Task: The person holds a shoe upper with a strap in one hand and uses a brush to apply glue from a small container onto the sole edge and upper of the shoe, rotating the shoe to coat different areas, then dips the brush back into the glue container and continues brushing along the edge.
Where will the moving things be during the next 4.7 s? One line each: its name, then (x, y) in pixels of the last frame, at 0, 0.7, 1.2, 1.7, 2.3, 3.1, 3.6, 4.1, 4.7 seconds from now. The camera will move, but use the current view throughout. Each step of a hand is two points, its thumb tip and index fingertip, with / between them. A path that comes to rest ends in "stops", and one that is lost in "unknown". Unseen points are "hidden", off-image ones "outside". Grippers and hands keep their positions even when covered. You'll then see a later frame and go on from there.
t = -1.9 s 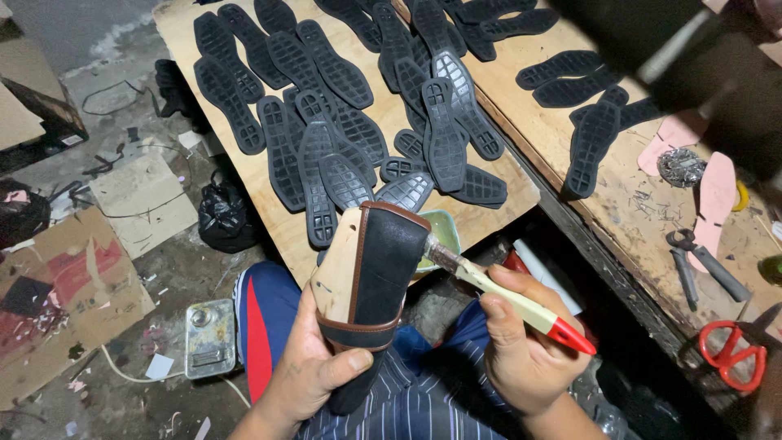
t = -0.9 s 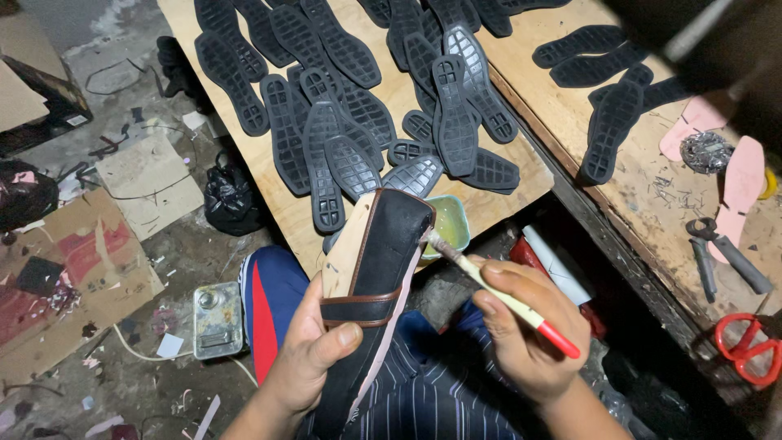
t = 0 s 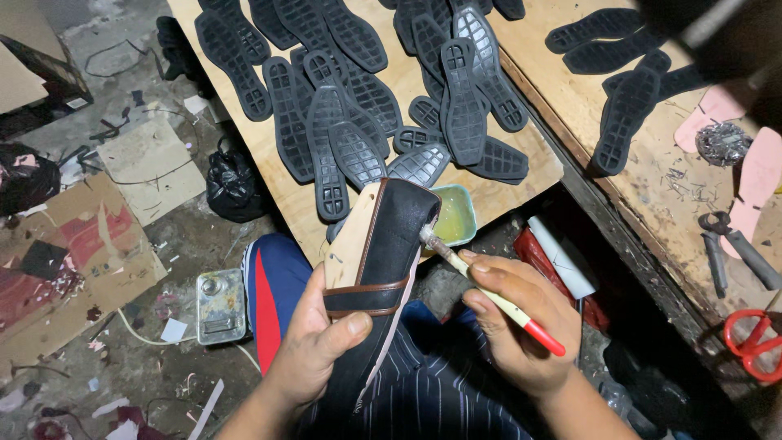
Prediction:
black strapped shoe on a wooden last: (371, 298) (371, 294) (371, 294) (370, 291) (370, 286) (371, 282) (357, 274) (346, 273) (381, 277)
cream glue brush with red tip: (491, 292) (500, 298) (488, 305) (497, 301) (491, 303) (474, 313) (496, 225) (480, 203) (519, 260)
left hand: (364, 315)/(364, 260) (360, 311)/(365, 255) (365, 309)/(362, 252) (360, 311)/(358, 253) (365, 306)/(359, 247) (361, 295)/(370, 250) (338, 278)/(355, 251) (314, 272)/(348, 249) (353, 279)/(387, 241)
right hand: (468, 294)/(480, 270) (480, 305)/(486, 280) (465, 312)/(474, 286) (479, 306)/(482, 286) (476, 312)/(476, 287) (445, 320)/(459, 291) (483, 231)/(488, 218) (470, 207)/(479, 197) (512, 267)/(518, 244)

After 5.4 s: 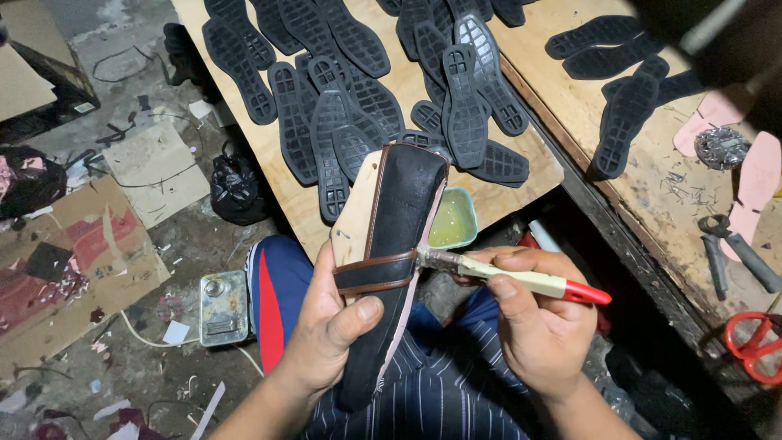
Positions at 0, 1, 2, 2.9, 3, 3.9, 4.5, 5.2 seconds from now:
cream glue brush with red tip: (513, 277) (504, 297) (487, 301) (490, 297) (489, 299) (488, 305) (482, 329) (511, 301)
left hand: (376, 299)/(374, 232) (362, 276)/(374, 239) (370, 281)/(366, 234) (370, 280)/(364, 235) (372, 285)/(356, 230) (369, 268)/(363, 224) (364, 255)/(365, 228) (371, 270)/(382, 201)
right hand: (499, 283)/(505, 261) (490, 303)/(497, 282) (463, 304)/(476, 282) (467, 302)/(478, 284) (466, 305)/(477, 284) (466, 310)/(475, 288) (456, 335)/(467, 314) (474, 293)/(482, 276)

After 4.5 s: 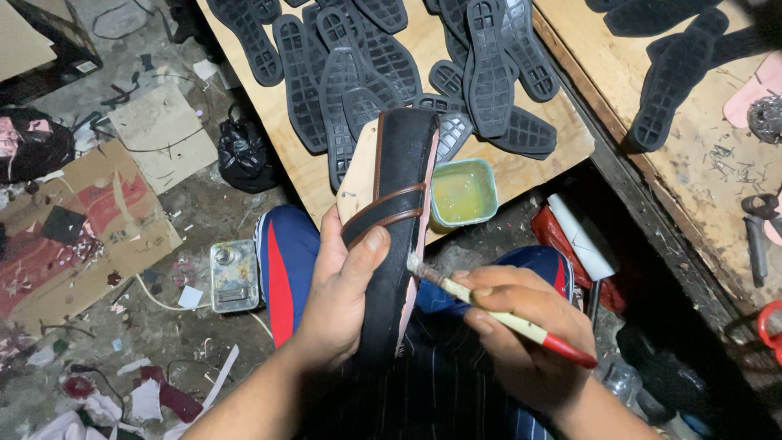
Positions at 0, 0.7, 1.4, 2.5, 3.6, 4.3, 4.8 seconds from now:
black strapped shoe on a wooden last: (389, 238) (405, 239) (400, 230) (398, 227) (387, 248) (405, 267) (301, 239)
cream glue brush with red tip: (500, 313) (533, 284) (509, 311) (511, 286) (601, 258) (552, 196) (498, 189)
left hand: (376, 231)/(377, 201) (385, 250)/(396, 172) (386, 237)/(382, 171) (389, 224)/(386, 175) (339, 224)/(376, 184) (425, 339)/(432, 274) (304, 278)/(306, 219)
right hand: (471, 317)/(485, 297) (493, 274)/(502, 256) (464, 298)/(480, 278) (472, 279)/(481, 259) (571, 249)/(584, 228) (556, 195)/(545, 168) (491, 191)/(493, 176)

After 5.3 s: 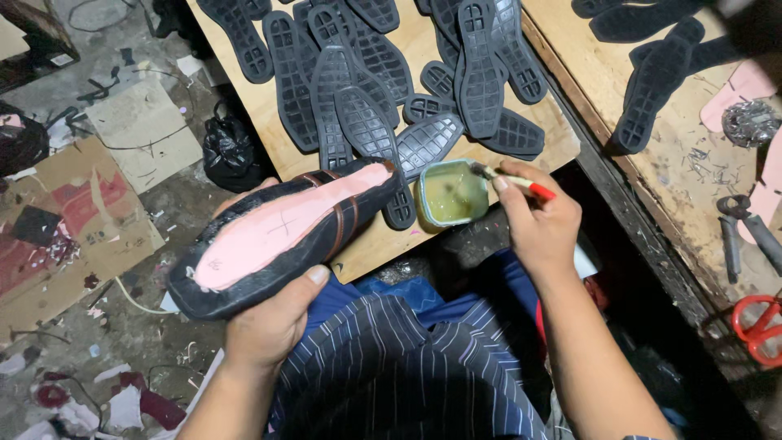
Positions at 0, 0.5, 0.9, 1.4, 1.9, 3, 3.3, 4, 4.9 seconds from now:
black strapped shoe on a wooden last: (288, 237) (400, 195) (414, 196) (413, 200) (409, 200) (405, 201) (403, 198) (401, 202) (401, 210)
cream glue brush with red tip: (513, 182) (554, 241) (559, 294) (551, 273) (550, 278) (552, 281) (544, 293) stops
left hand: (318, 274)/(292, 205) (421, 219)/(396, 175) (429, 228)/(423, 188) (422, 234)/(429, 205) (418, 231)/(426, 196) (414, 225)/(422, 184) (413, 225)/(413, 174) (406, 225)/(408, 172) (410, 244)/(401, 164)
right hand: (499, 189)/(501, 175) (554, 250)/(559, 222) (536, 287)/(547, 274) (528, 278)/(546, 256) (521, 282)/(536, 263) (524, 287)/(539, 265) (515, 301)/(529, 280) (512, 292)/(527, 273) (511, 293)/(525, 274)

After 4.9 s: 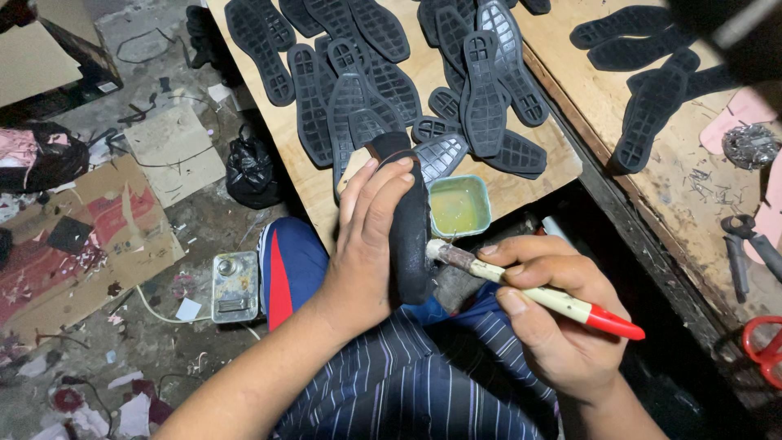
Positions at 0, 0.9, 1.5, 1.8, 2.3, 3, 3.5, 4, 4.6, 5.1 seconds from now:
black strapped shoe on a wooden last: (404, 218) (415, 243) (416, 242) (418, 250) (426, 259) stops
cream glue brush with red tip: (535, 291) (555, 303) (549, 317) (580, 326) (566, 319) (567, 327) (551, 320) (541, 332) (532, 322) (533, 320)
left hand: (414, 252)/(405, 174) (433, 284)/(413, 185) (430, 280)/(410, 177) (436, 300)/(423, 197) (441, 309)/(432, 209) (444, 313)/(445, 224) (444, 312)/(440, 224) (441, 315)/(442, 231) (441, 316)/(452, 262) (449, 310)/(457, 272)
right hand: (507, 297)/(519, 278) (527, 309)/(541, 288) (514, 317)/(530, 298) (537, 325)/(560, 302) (528, 322)/(545, 298) (526, 332)/(545, 308) (513, 320)/(527, 298) (503, 335)/(521, 315) (500, 325)/(512, 306) (501, 326)/(512, 305)

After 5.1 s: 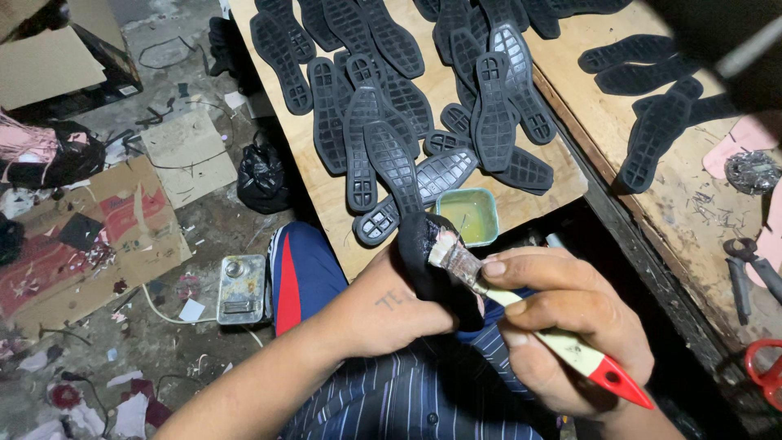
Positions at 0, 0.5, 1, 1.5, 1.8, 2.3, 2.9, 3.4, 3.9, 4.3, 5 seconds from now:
black strapped shoe on a wooden last: (439, 271) (440, 273) (430, 271) (421, 239) (414, 227) (415, 226) (411, 225) (414, 235) (424, 264) (425, 267) (433, 274)
cream glue brush with red tip: (540, 326) (531, 325) (599, 306) (562, 304) (562, 306) (562, 310) (551, 333) (547, 329) (560, 322) (552, 334) (550, 328)
left hand: (457, 316)/(466, 279) (449, 322)/(462, 288) (449, 318)/(445, 215) (436, 267)/(423, 197) (417, 251)/(422, 199) (411, 248)/(423, 202) (401, 250)/(417, 187) (423, 279)/(415, 189) (437, 307)/(426, 202) (438, 311)/(427, 209) (443, 321)/(445, 234)
right hand: (509, 332)/(521, 311) (505, 328)/(514, 315) (563, 302)/(587, 284) (533, 313)/(540, 298) (542, 310)/(549, 299) (528, 310)/(547, 291) (519, 337)/(533, 315) (516, 332)/(529, 312) (527, 325)/(542, 309) (516, 333)/(534, 313) (513, 327)/(530, 306)

